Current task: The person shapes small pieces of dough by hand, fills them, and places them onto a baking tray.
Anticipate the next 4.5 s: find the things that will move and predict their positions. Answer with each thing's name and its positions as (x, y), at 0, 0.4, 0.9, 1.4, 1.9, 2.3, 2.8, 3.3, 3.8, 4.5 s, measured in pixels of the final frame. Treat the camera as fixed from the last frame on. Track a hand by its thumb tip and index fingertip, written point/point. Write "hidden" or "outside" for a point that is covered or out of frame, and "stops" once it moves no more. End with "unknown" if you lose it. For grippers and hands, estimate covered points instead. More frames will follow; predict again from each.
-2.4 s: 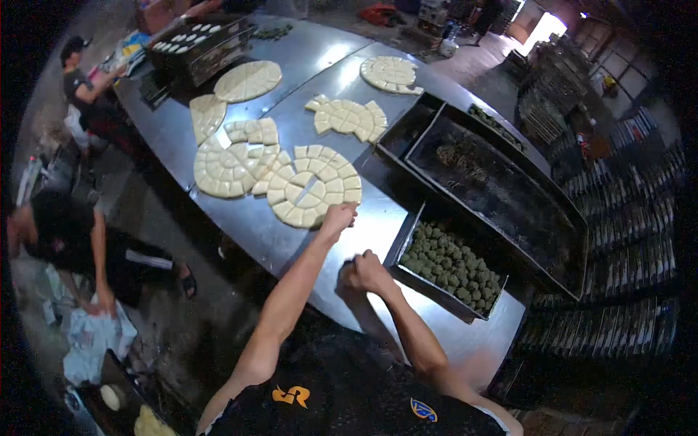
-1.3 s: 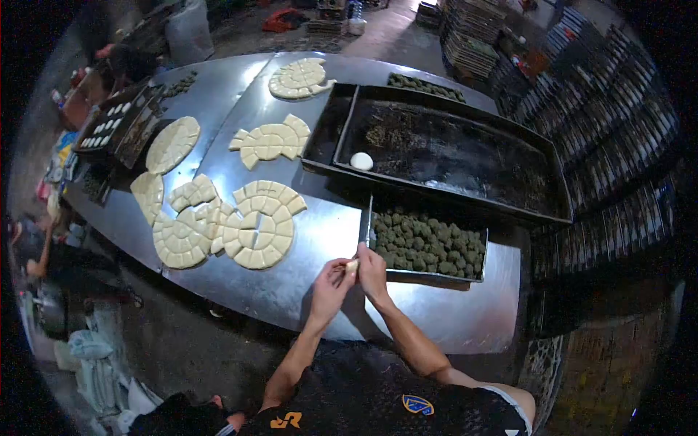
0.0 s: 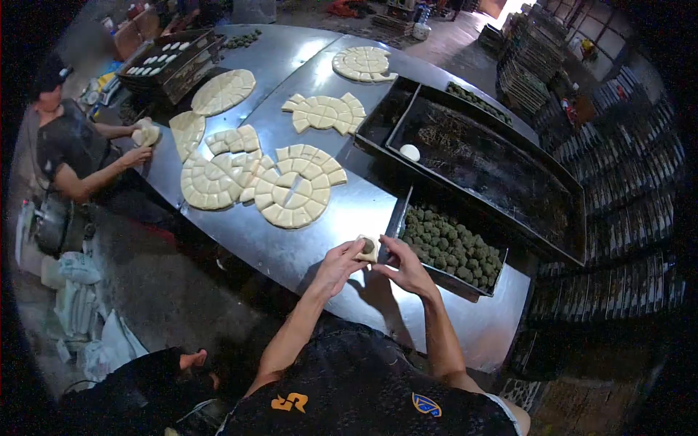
pale dough piece: (368, 251) (369, 246) (350, 250) (342, 255) (335, 253) (337, 254) (343, 260) (347, 264) (447, 166) (448, 171)
pale dough piece: (280, 195) (280, 195) (280, 195) (280, 195) (280, 195) (280, 195) (280, 195) (280, 193) (291, 200) (382, 253)
left hand: (359, 242)/(368, 242) (365, 245)/(367, 233) (352, 252)/(358, 239) (338, 244)/(347, 241) (326, 238)/(337, 237) (332, 239)/(341, 233) (273, 258)/(279, 253) (295, 200)/(288, 198) (295, 207)/(287, 197) (376, 254)/(378, 250)
right hand: (377, 264)/(380, 241) (373, 253)/(375, 240) (360, 264)/(355, 245) (353, 260)/(354, 244) (344, 255)/(343, 244) (344, 257)/(341, 247) (330, 238)/(340, 229) (353, 269)/(353, 257) (450, 167)/(453, 163) (383, 254)/(386, 247)

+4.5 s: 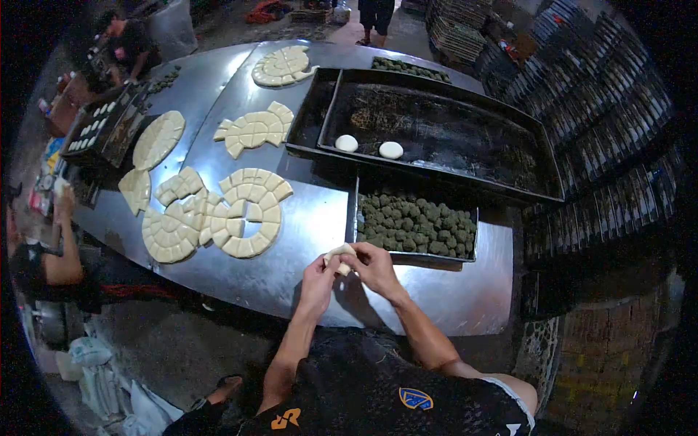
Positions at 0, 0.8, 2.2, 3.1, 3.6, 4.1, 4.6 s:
pale dough piece: (341, 257) (321, 259) (325, 262) (304, 262) (297, 262) (312, 280) (359, 232)
dark green filling ball: hidden (441, 213) (327, 260) hidden hidden hidden hidden
left hand: (337, 258)/(340, 253) (312, 256)/(322, 252) (316, 264)/(317, 245) (285, 258)/(292, 249) (285, 255)/(298, 251) (236, 277)/(237, 267) (247, 266)/(247, 259)
right hand: (343, 258)/(346, 249) (435, 215)/(437, 205) (335, 255)/(329, 246) (302, 271)/(298, 255) (302, 272)/(299, 259) (314, 266)/(312, 258) (292, 257)/(295, 242)

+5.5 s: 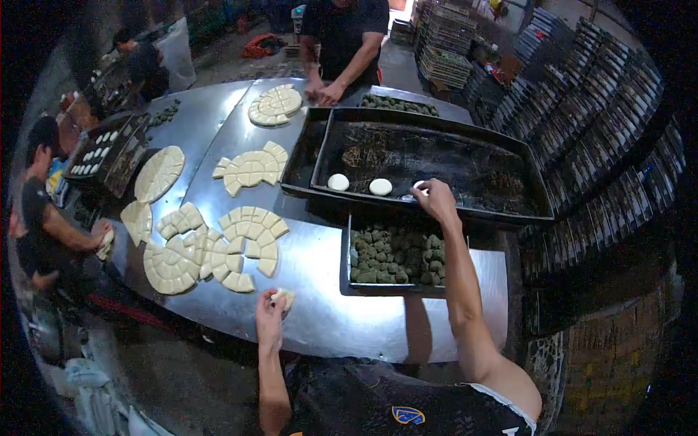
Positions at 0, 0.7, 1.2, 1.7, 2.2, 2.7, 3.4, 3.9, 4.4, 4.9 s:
pale dough piece: (284, 298) (329, 301) (334, 301) (319, 302) (317, 306) (294, 306) (296, 310) (314, 313) (329, 316) (465, 183)
pale dough piece: (245, 284) (245, 284) (245, 284) (245, 284) (245, 284) (245, 284) (245, 284) (245, 284) (238, 280) (281, 307)
dark green filling ball: hidden hidden (386, 271) (323, 296) (322, 301) hidden hidden hidden hidden hidden
left hand: (283, 299)/(278, 291) (330, 296)/(332, 293) (326, 293)/(337, 292) (317, 293)/(325, 287) (314, 307)/(316, 288) (296, 301)/(299, 292) (277, 298)/(278, 289) (247, 313)/(253, 312) (248, 276)/(241, 281) (280, 307)/(276, 297)
right hand: (416, 191)/(421, 190) (390, 261)/(394, 259) (381, 273)/(386, 268) (336, 309)/(326, 287) (331, 298)/(326, 287) (305, 306)/(302, 296) (306, 307)/(302, 300) (287, 287)/(294, 277) (329, 319)/(330, 309) (465, 182)/(470, 176)

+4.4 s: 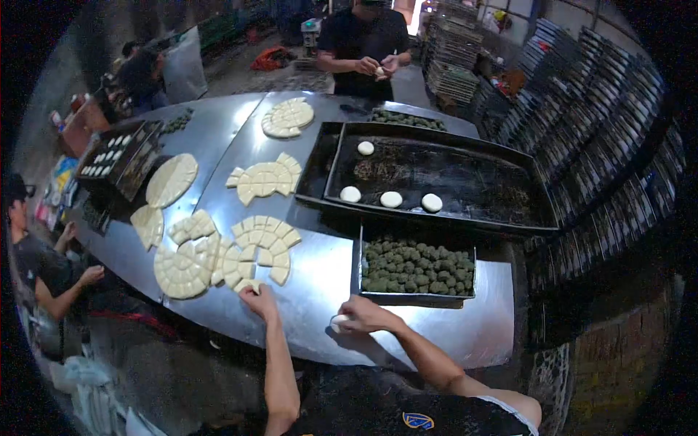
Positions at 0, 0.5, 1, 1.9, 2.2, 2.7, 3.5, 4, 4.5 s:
pale dough piece: (340, 323) (472, 195) (468, 207) stops
pale dough piece: (250, 287) (293, 313) (363, 290) (355, 301) (343, 299) (344, 301) (318, 308) (306, 309) (310, 321)
dark green filling ball: hidden hidden hidden (365, 291) (340, 297) hidden hidden hidden hidden
left hand: (260, 283)/(252, 288) (291, 313)/(288, 304) (363, 301)/(352, 286) (349, 295)/(356, 295) (332, 294)/(343, 290) (345, 309)/(343, 290) (309, 301)/(315, 295) (291, 304)/(298, 296) (239, 324)/(243, 318)
right hand: (340, 326)/(341, 317) (472, 195)/(477, 189) (379, 264)/(366, 282) (371, 296)/(375, 282) (351, 308)/(355, 288) (350, 303)/(341, 289) (326, 309)/(324, 299) (306, 312)/(305, 301) (302, 266)/(310, 253)

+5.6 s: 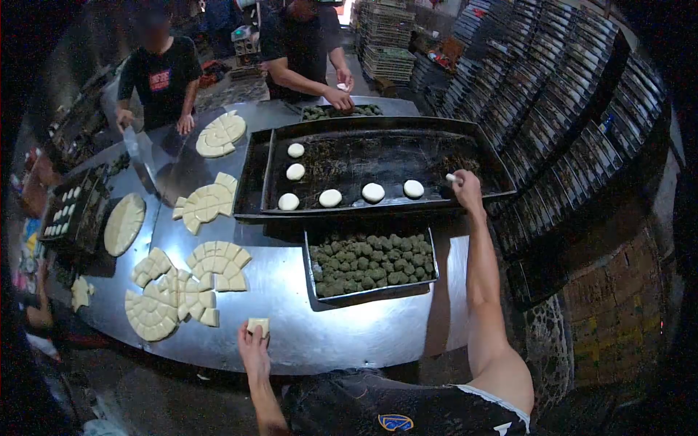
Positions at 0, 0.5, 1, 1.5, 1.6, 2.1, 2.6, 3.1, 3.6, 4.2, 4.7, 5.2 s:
pale dough piece: (257, 327) (317, 306) (312, 316) (310, 316) (307, 319) (307, 316) (289, 325) (271, 329) (266, 332) (293, 332) (311, 331) (485, 177)
pale dough piece: (209, 317) (209, 317) (209, 317) (209, 317) (209, 317) (209, 317) (209, 317) (209, 317) (209, 317) (209, 317) (201, 313) (242, 332)
dark green filling ball: hidden hidden (400, 266) (315, 309) (306, 313) hidden hidden hidden hidden hidden hidden hidden
left hand: (256, 327)/(249, 321) (324, 315)/(316, 302) (310, 314)/(310, 310) (308, 313)/(317, 310) (298, 315)/(308, 310) (302, 317)/(307, 307) (291, 325)/(293, 310) (258, 326)/(266, 316) (257, 329)/(261, 320) (223, 358)/(225, 351) (212, 307)/(203, 311) (238, 333)/(234, 327)
right hand: (455, 176)/(459, 171) (316, 282)/(316, 299) (395, 269)/(405, 261) (322, 318)/(319, 302) (320, 325)/(310, 306) (306, 321)/(298, 309) (295, 332)/(286, 319) (276, 328)/(273, 320) (267, 334)/(264, 329) (266, 317)/(271, 306) (316, 341)/(311, 329) (489, 174)/(494, 171)

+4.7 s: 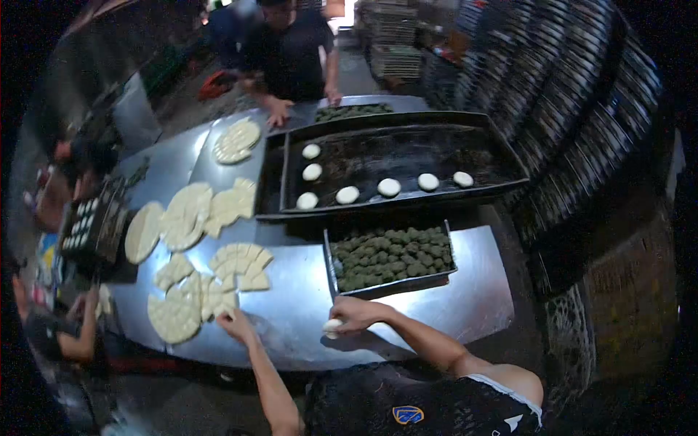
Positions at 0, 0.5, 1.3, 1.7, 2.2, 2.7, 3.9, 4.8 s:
pale dough piece: (333, 326) (497, 165) (492, 176) stops
pale dough piece: (224, 313) (264, 329) (352, 299) (329, 302) (318, 306) (316, 309) (293, 321) (294, 321)
dark green filling ball: hidden hidden hidden (403, 233) (325, 300) hidden hidden hidden
left hand: (235, 307)/(226, 311) (261, 331)/(257, 325) (357, 302)/(352, 294) (321, 300)/(326, 294) (318, 301)/(328, 298) (318, 307)/(324, 301) (290, 320)/(294, 304) (285, 320)/(292, 312)
right hand: (338, 335)/(333, 323) (501, 162)/(506, 159) (360, 266)/(360, 288) (400, 240)/(402, 230) (336, 310)/(324, 297) (327, 306)/(316, 300) (297, 323)/(292, 308) (302, 324)/(297, 318)

